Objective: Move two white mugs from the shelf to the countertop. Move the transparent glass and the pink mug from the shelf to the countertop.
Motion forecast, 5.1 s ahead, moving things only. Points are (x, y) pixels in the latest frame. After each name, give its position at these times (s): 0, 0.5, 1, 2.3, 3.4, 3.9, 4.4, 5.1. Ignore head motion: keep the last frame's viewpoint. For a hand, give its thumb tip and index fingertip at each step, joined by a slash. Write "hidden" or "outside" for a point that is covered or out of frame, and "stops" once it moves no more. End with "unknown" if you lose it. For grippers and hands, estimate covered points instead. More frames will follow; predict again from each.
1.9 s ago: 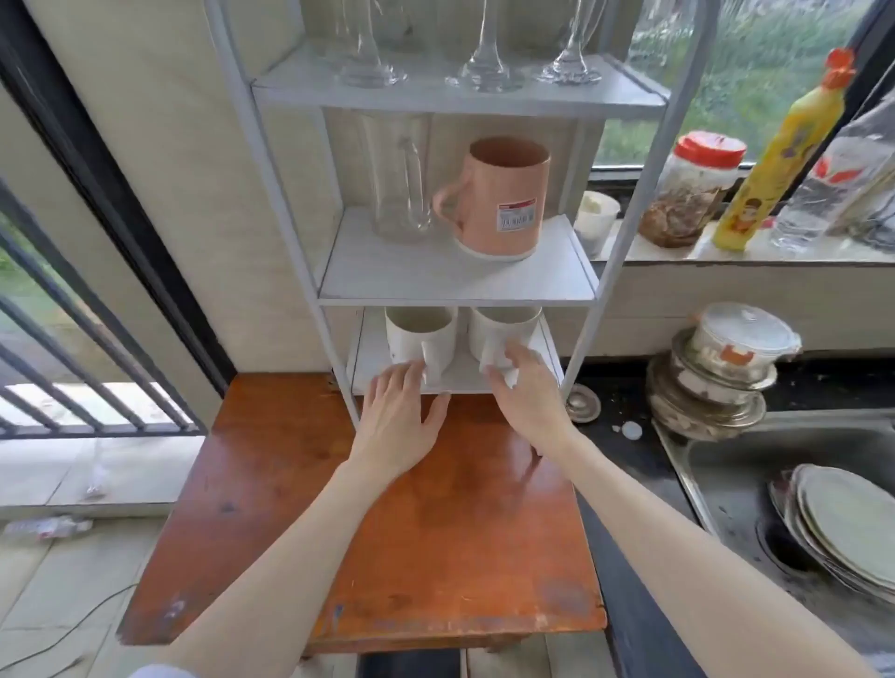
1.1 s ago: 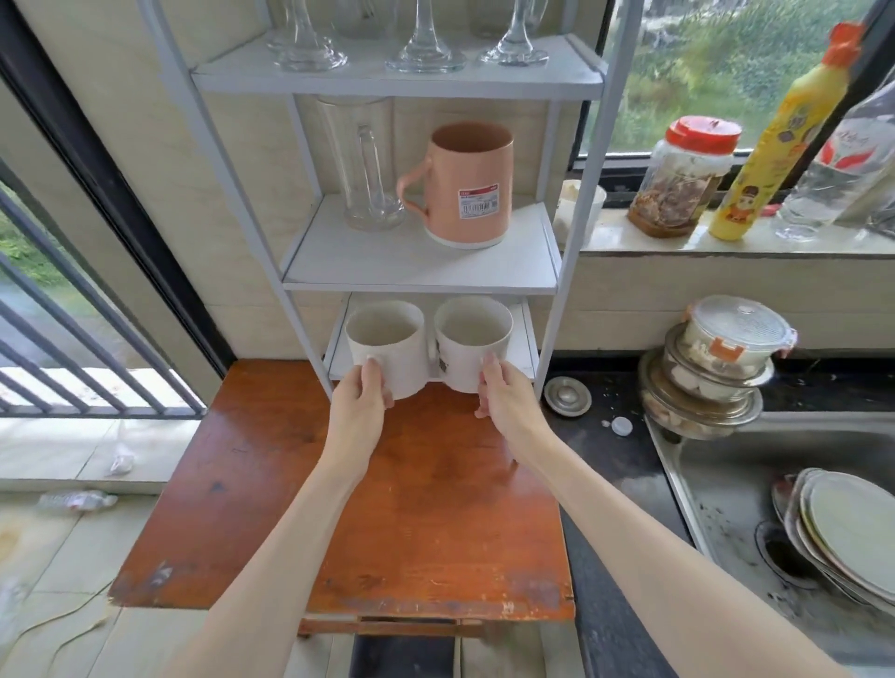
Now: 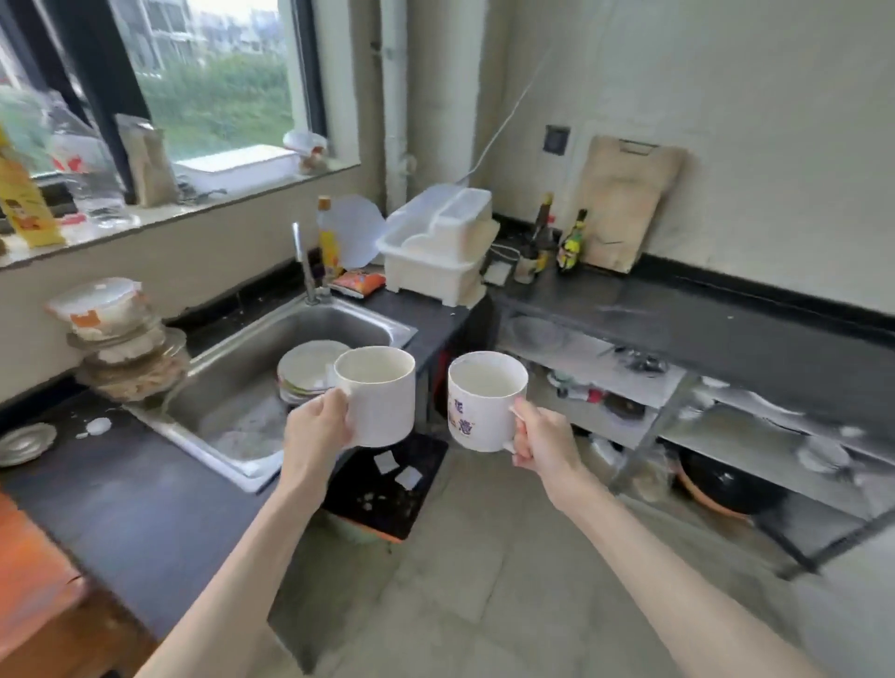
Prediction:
plain white mug: (375, 396) (677, 348) (713, 292) (719, 277) stops
white mug with purple print: (487, 401) (786, 359) (812, 302) (756, 280) (746, 282) stops
left hand: (338, 399)/(337, 423) (652, 336)/(646, 350) (699, 281)/(703, 297) (714, 279)/(719, 287) (712, 276)/(703, 280) (676, 237)/(661, 224) (581, 282)/(554, 261) (356, 427)/(288, 416)
right hand: (512, 400)/(524, 429) (811, 365)/(836, 386) (828, 307)/(834, 314) (761, 286)/(753, 289) (752, 287)/(747, 295) (696, 242)/(693, 234) (598, 268)/(578, 243) (368, 355)/(319, 318)

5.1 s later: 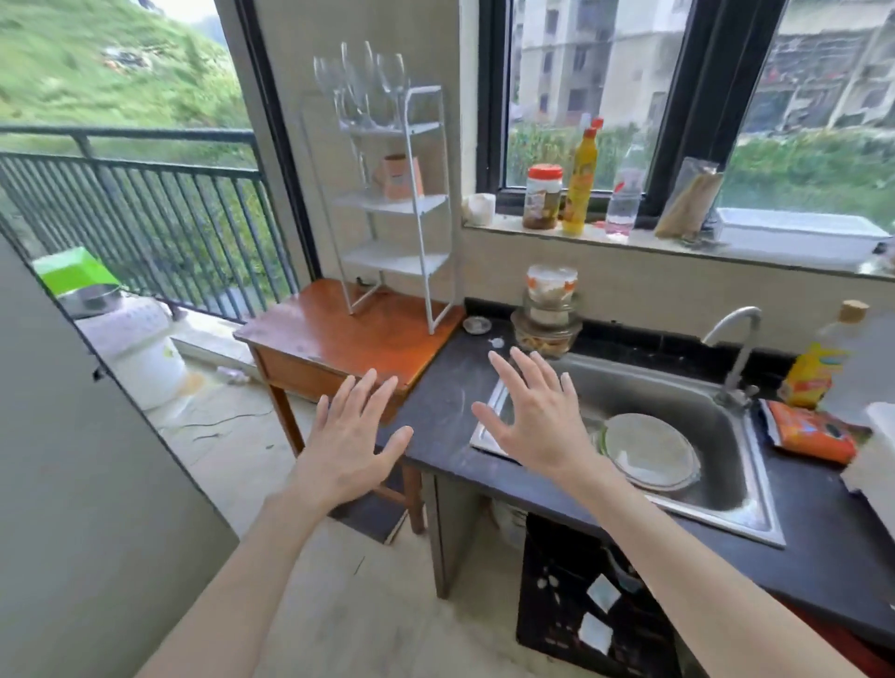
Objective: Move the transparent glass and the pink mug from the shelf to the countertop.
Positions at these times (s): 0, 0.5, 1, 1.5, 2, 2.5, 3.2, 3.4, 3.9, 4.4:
transparent glass with handle: hidden (366, 168) (366, 168) (366, 168) (366, 168) (353, 174) (314, 214) (339, 226) (452, 415) hidden
pink mug: (401, 176) (401, 176) (401, 176) (401, 176) (401, 176) (401, 180) (381, 221) (408, 244) (553, 557) hidden
left hand: (403, 422)/(392, 371) (336, 319)/(327, 290) (307, 242)/(306, 221) (340, 187)/(342, 175) (349, 158)/(364, 161) (333, 164)/(336, 173) (290, 190)/(280, 209) (319, 199)/(307, 214) (448, 352)/(420, 372) outside
right hand: (474, 402)/(491, 348) (391, 295)/(400, 263) (344, 225)/(354, 201) (364, 184)/(367, 167) (374, 175)/(369, 170) (374, 171)/(375, 180) (374, 206)/(367, 216) (398, 230)/(387, 240) (534, 588)/(507, 586) unknown

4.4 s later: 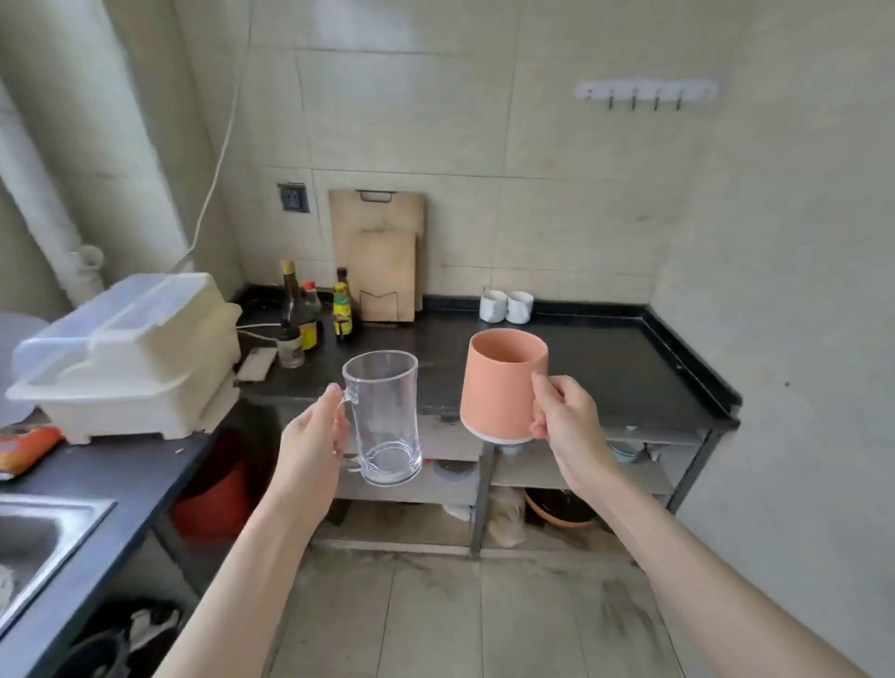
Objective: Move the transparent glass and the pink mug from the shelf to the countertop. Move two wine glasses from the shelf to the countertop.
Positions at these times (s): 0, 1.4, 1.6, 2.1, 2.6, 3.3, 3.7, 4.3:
transparent glass with handle: (383, 417) (555, 310) (556, 303) (551, 293) (550, 294) (552, 296) (552, 296) hidden
pink mug: (503, 386) (592, 312) (584, 309) (572, 304) (572, 306) (577, 303) (577, 303) hidden
left hand: (338, 385)/(345, 416) (549, 310)/(556, 317) (549, 306)/(558, 311) (547, 300)/(554, 303) (546, 299)/(550, 306) (546, 272)/(531, 259) (507, 280)/(488, 260) (240, 638)/(112, 627)
right hand: (538, 373)/(532, 394) (600, 310)/(598, 318) (589, 307)/(586, 317) (577, 305)/(575, 311) (577, 310)/(576, 315) (572, 278)/(569, 266) (531, 288)/(515, 265) (313, 525)/(231, 466)

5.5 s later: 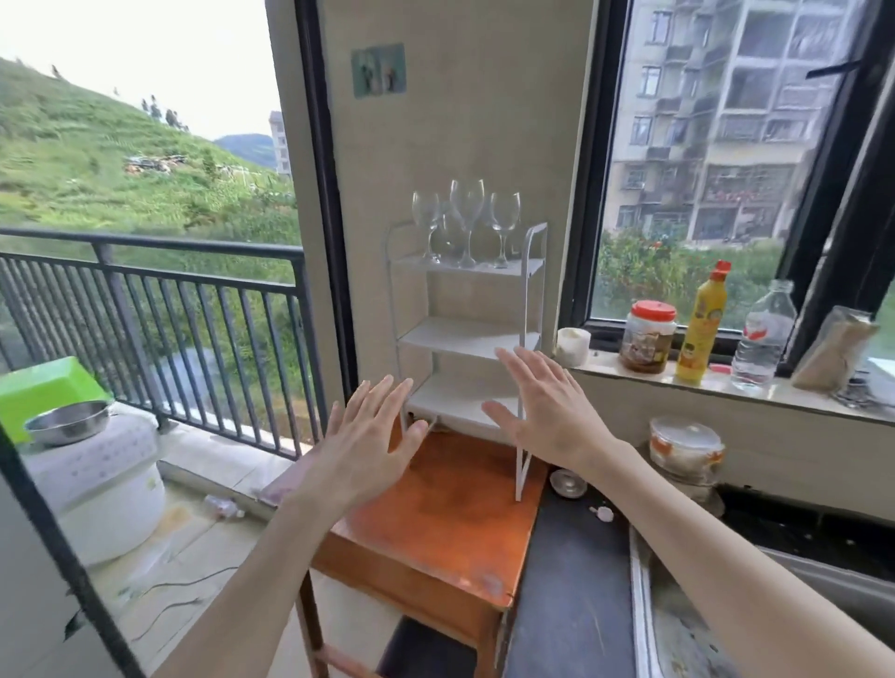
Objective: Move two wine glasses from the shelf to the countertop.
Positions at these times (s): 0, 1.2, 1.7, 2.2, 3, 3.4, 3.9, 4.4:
small wine glass: (427, 225) (427, 225) (421, 227) (451, 252) hidden hidden hidden hidden
small wine glass: (503, 226) (503, 226) (504, 218) (541, 249) hidden hidden hidden hidden
left hand: (419, 418)/(408, 372) (439, 208)/(415, 193) (427, 197)/(411, 192) (447, 201)/(459, 209) unknown
right hand: (482, 398)/(496, 340) (490, 207)/(522, 201) (487, 195)/(512, 193) (529, 199)/(553, 206) unknown

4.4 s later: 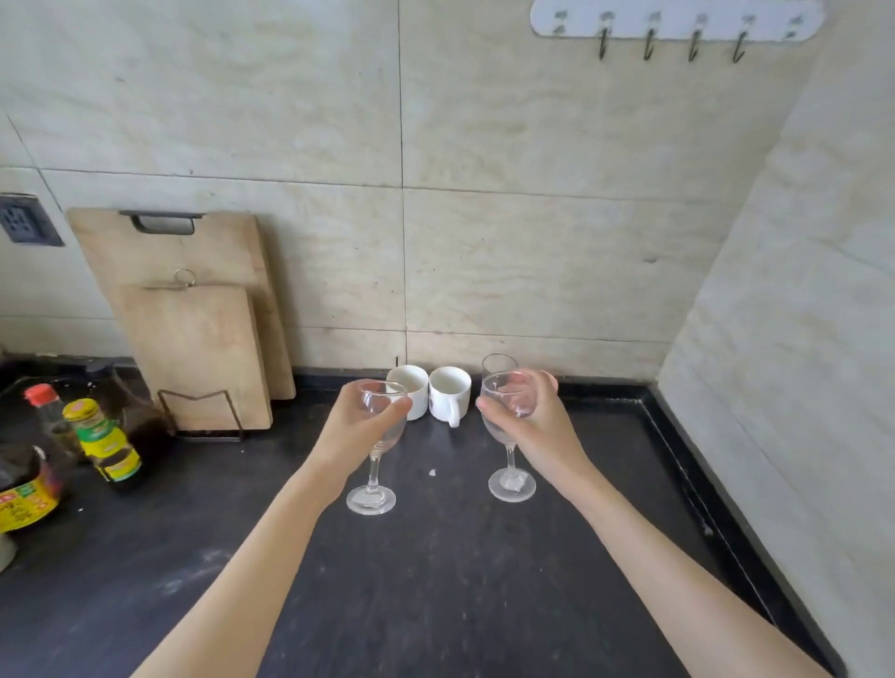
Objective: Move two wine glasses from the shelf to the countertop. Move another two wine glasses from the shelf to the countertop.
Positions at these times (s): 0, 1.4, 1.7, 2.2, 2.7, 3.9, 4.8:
small wine glass: (378, 443) (384, 412) stops
small wine glass: (510, 432) (430, 407) stops
left hand: (412, 400)/(392, 424) (392, 402)/(380, 378) (393, 393)/(366, 370) (341, 373)/(324, 332) outside unknown
right hand: (483, 399)/(498, 378) (416, 402)/(429, 382) (418, 392)/(438, 372) (398, 371)/(400, 338) (64, 588)/(37, 488) unknown

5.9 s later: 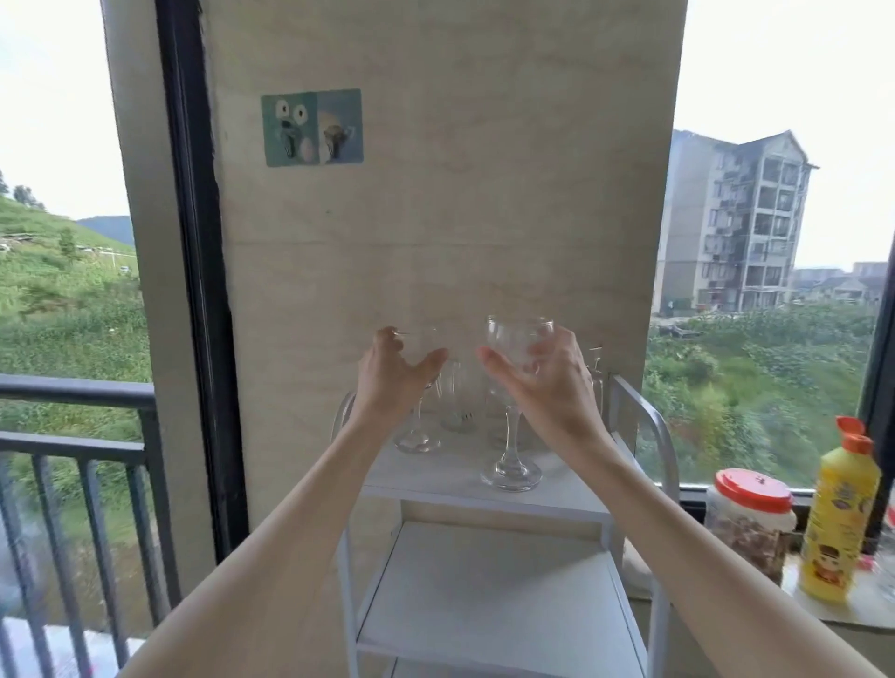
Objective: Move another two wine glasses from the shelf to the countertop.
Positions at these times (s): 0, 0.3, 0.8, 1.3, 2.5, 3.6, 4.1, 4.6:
small wine glass: (415, 384) (406, 367) (595, 549) hidden hidden hidden hidden hidden
large wine glass: (516, 397) (526, 401) outside hidden hidden hidden hidden hidden
left hand: (443, 346)/(392, 324) (426, 321)/(388, 301) (709, 461)/(626, 430) unknown
right hand: (481, 347)/(526, 331) (495, 342)/(537, 335) outside unknown

